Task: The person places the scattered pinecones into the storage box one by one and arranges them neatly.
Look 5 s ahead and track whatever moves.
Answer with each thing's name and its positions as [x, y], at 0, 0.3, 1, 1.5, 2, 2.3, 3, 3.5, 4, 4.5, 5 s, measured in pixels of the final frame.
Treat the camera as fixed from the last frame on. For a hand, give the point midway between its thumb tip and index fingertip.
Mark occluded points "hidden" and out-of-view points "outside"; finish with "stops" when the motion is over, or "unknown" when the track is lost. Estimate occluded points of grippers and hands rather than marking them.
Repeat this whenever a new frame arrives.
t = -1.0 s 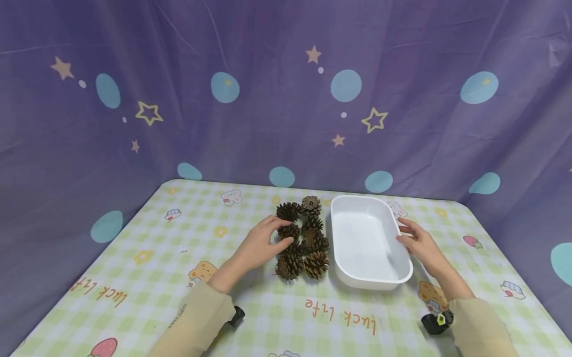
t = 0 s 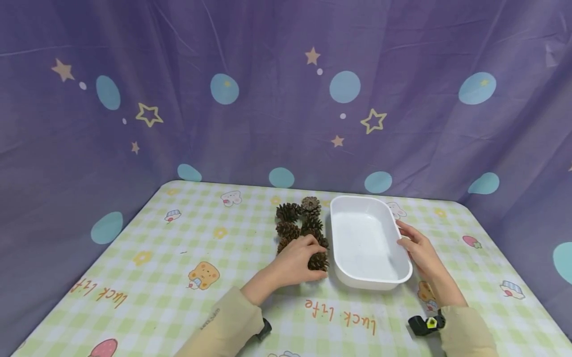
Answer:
brown pinecone: [316, 263] [317, 263] [319, 263] [318, 253] [321, 238] [327, 232] [343, 225] [353, 224] [361, 223] stops
left hand: [321, 263] [321, 264] [321, 261] [322, 250] [324, 236] [328, 228] [345, 223] [354, 223] [359, 220] stops

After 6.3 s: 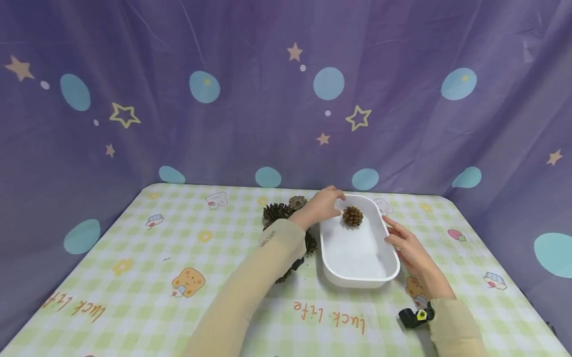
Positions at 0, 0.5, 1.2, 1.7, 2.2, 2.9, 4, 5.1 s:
brown pinecone: [282, 275] [282, 275] [282, 275] [282, 275] [282, 275] [275, 271] [276, 276] [309, 237]
left hand: [337, 207] [320, 207] [295, 219] [287, 242] [290, 262] [279, 271] [280, 274] [310, 232]

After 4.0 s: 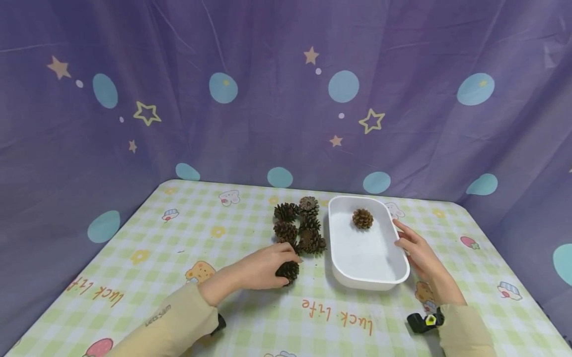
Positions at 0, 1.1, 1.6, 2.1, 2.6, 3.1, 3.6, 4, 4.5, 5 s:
brown pinecone: [287, 271] [321, 235] [329, 225] [343, 218] [347, 213] [344, 212] [344, 214] [343, 215] stops
left hand: [290, 271] [321, 231] [329, 222] [343, 215] [347, 211] [342, 209] [342, 211] [341, 211] [342, 213] [333, 207]

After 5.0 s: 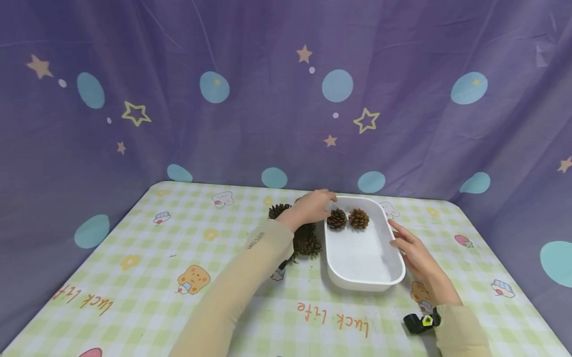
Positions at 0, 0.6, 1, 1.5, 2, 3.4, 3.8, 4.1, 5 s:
brown pinecone: [307, 245] [307, 245] [307, 245] [311, 246] [307, 244] [320, 225] [333, 222] [344, 225] [363, 228]
left hand: [328, 208] [318, 223] [315, 241] [310, 249] [306, 245] [321, 223] [334, 221] [343, 222] [358, 226]

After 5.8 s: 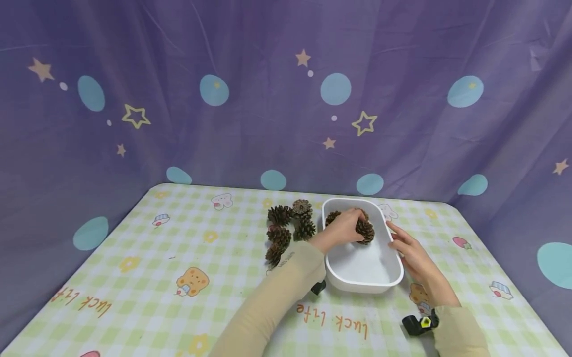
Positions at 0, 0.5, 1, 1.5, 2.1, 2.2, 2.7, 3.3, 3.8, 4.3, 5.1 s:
brown pinecone: [363, 231] [361, 243] stops
brown pinecone: [283, 260] [283, 260] [283, 260] [283, 260] [283, 260] [283, 260] [283, 260] [284, 261] [282, 256] [289, 249] [316, 231]
left hand: [358, 229] [354, 224] [335, 224] [314, 228] [297, 242] [295, 246] [289, 267] [284, 265] [285, 260] [293, 249] [321, 223]

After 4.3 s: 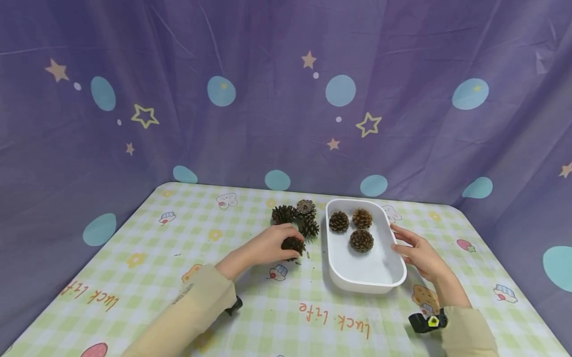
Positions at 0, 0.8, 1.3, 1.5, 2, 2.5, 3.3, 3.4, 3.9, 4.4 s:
brown pinecone: [293, 247] [319, 230] [337, 228] [339, 229] [344, 231] [350, 226] [347, 235] stops
left hand: [296, 248] [325, 223] [340, 221] [342, 223] [347, 228] [350, 224] [346, 234] [346, 234] [329, 227] [293, 229]

